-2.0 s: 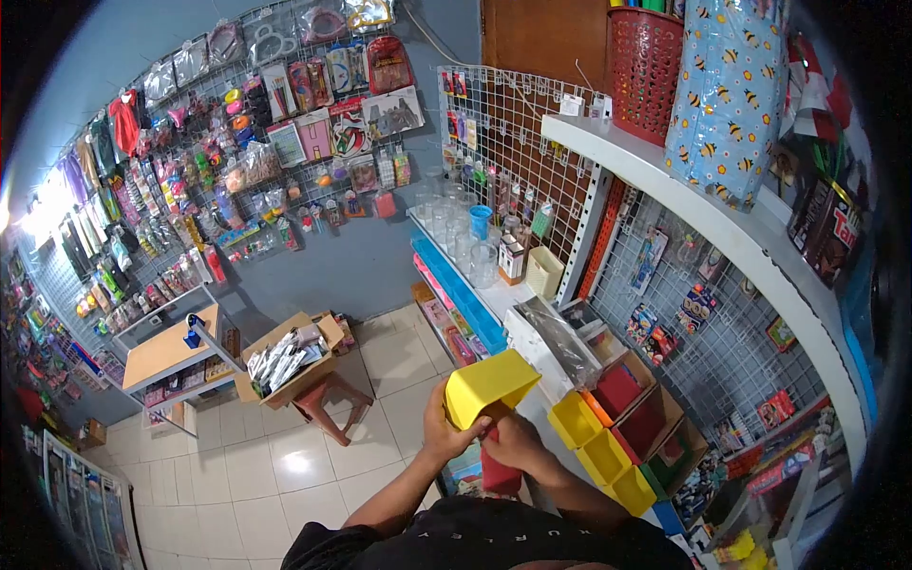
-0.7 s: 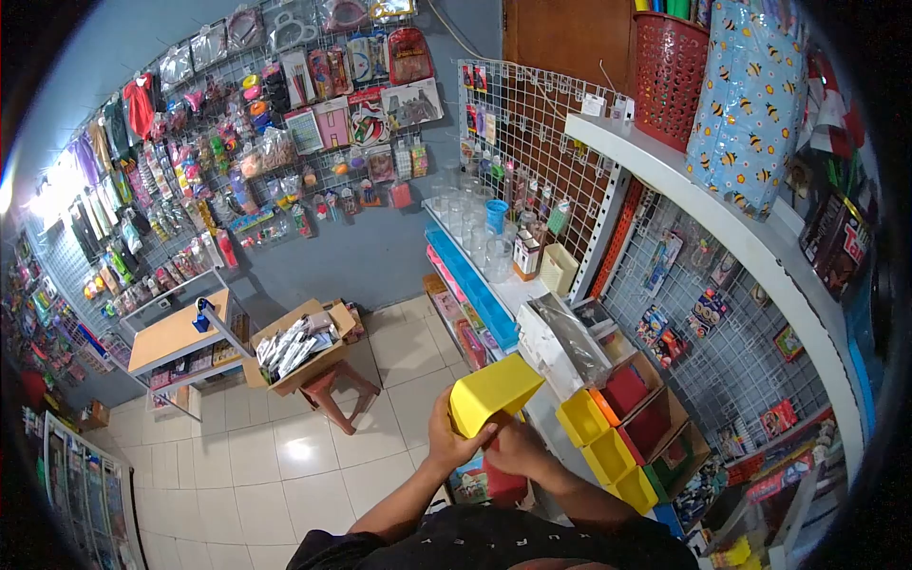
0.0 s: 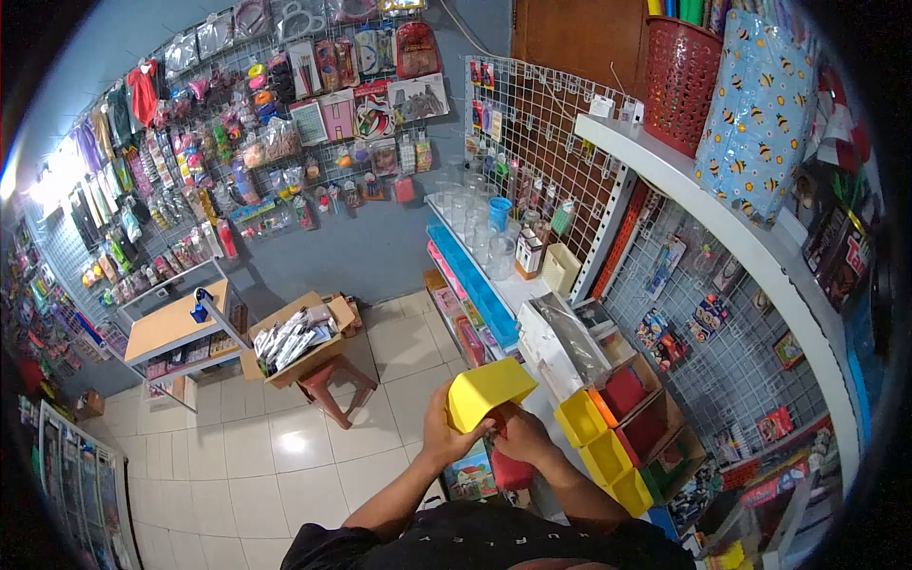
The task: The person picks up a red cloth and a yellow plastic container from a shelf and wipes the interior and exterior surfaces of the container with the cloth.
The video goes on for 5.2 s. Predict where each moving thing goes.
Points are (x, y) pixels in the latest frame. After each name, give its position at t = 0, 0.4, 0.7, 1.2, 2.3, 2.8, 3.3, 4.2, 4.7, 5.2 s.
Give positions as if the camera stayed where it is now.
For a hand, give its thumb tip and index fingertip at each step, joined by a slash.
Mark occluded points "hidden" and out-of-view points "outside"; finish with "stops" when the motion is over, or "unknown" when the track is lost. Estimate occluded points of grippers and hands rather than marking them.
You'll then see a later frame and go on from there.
yellow plastic container: (489, 393) (475, 383) (496, 394) (493, 392) (481, 435) (481, 404) (468, 389) (486, 386) (483, 384) (489, 391)
red cloth: (510, 469) (510, 452) (500, 486) (521, 463) (521, 466) (504, 467) (511, 446) (503, 474) (499, 486) (506, 480)
left hand: (487, 418)/(451, 379) (475, 412)/(438, 376) (496, 424)/(463, 382) (495, 420)/(458, 382) (470, 424)/(459, 401) (475, 421)/(449, 392) (470, 409)/(437, 373) (490, 425)/(450, 374) stops
right hand: (494, 434)/(493, 401) (508, 426)/(504, 396) (481, 451)/(479, 423) (496, 432)/(495, 407) (500, 443)/(509, 404) (503, 424)/(512, 401) (509, 417)/(514, 386) (489, 435)/(480, 408) (482, 446)/(480, 434) (485, 442)/(485, 427)

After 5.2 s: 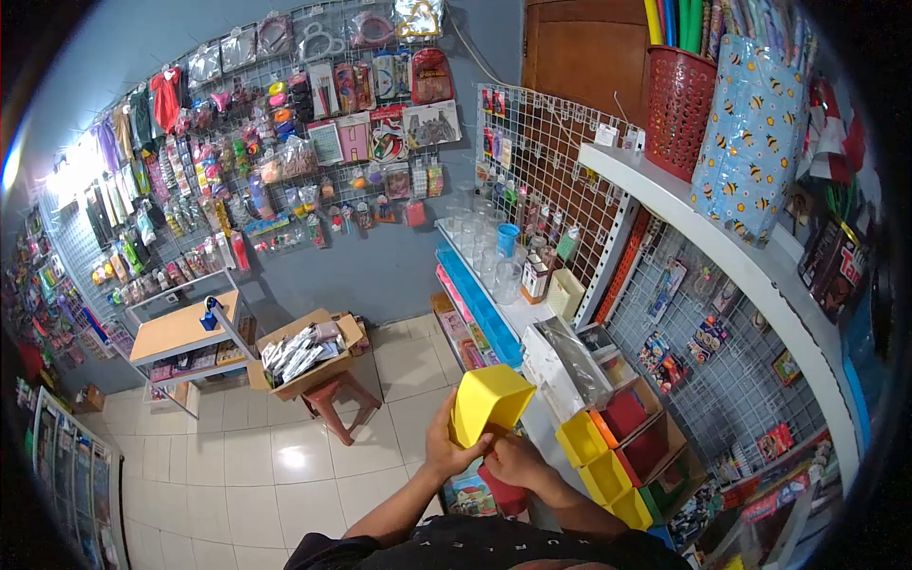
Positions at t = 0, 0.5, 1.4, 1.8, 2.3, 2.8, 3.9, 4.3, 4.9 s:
yellow plastic container: (492, 403) (482, 407) (505, 427) (488, 413) (497, 415) (502, 419) (501, 412) (499, 414) (493, 409)
red cloth: (506, 492) (502, 493) (521, 474) (509, 474) (500, 494) (519, 489) stops
left hand: (490, 436)/(454, 389) (480, 429)/(451, 392) (467, 428)/(477, 407) (475, 428)/(461, 413) (487, 433)/(466, 413) (492, 439)/(472, 418) (494, 437)/(471, 410) (493, 437)/(468, 411) (487, 432)/(461, 406)
right hand: (486, 454)/(487, 441) (485, 463)/(472, 445) (535, 426)/(528, 413) (517, 435)/(518, 423) (492, 460)/(484, 434) (503, 451)/(494, 434) (491, 462)/(484, 442) (496, 454)/(494, 437) (498, 452)/(497, 437)

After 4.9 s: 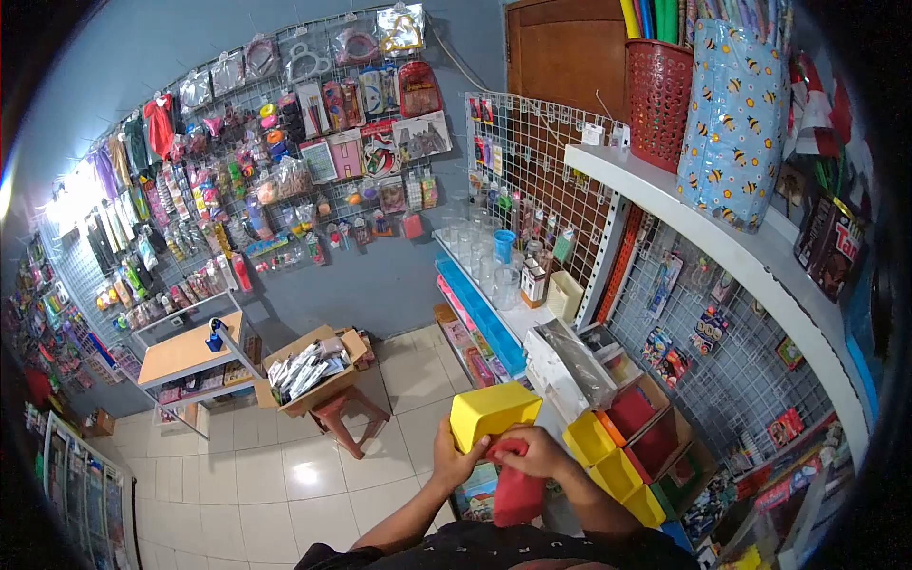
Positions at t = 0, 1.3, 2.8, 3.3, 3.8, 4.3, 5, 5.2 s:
yellow plastic container: (493, 413) (492, 417) (464, 419) (501, 429) (475, 414) (487, 411) stops
red cloth: (517, 492) (515, 479) (550, 464) (518, 475) (514, 491) (489, 498) (506, 493) (501, 491)
left hand: (488, 437)/(462, 413) (486, 439)/(460, 415) (450, 422)/(437, 412) (493, 458)/(466, 401) (481, 440)/(456, 415) (492, 441)/(462, 413) (492, 438)/(465, 414) (489, 432)/(461, 407)
right hand: (499, 456)/(498, 441) (495, 458)/(491, 443) (547, 434)/(548, 421) (531, 440)/(525, 432) (510, 454)/(507, 445) (488, 471)/(480, 455) (495, 458)/(491, 445) (490, 456)/(485, 444)

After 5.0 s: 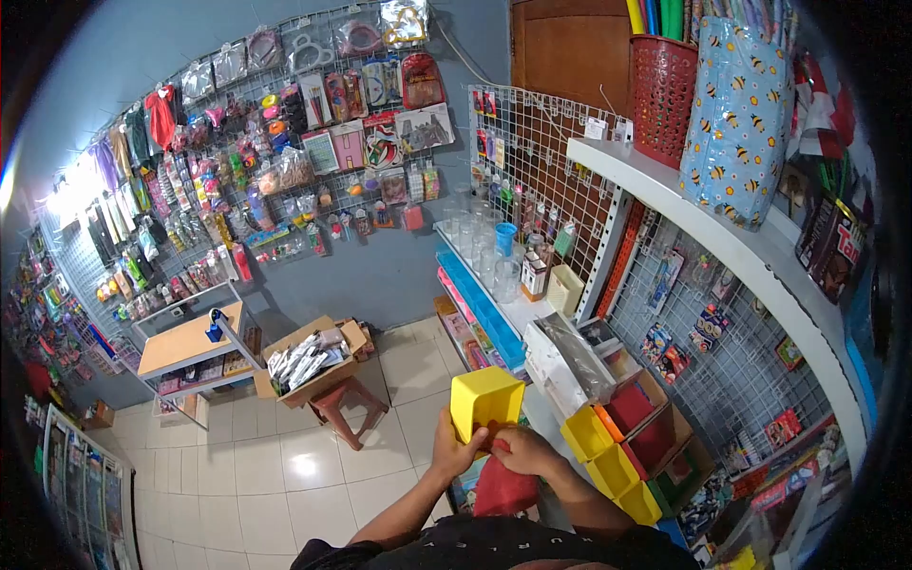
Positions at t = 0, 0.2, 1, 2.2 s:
yellow plastic container: (486, 403) (485, 398) (453, 400) (489, 428)
red cloth: (503, 486) (498, 484) (542, 452) (513, 422)
left hand: (490, 430)/(463, 405) (487, 424)/(460, 399) (435, 399)/(431, 396) (475, 428)/(494, 432)
right hand: (493, 451)/(489, 438) (488, 448)/(483, 436) (539, 428)/(536, 414) (507, 433)/(509, 418)

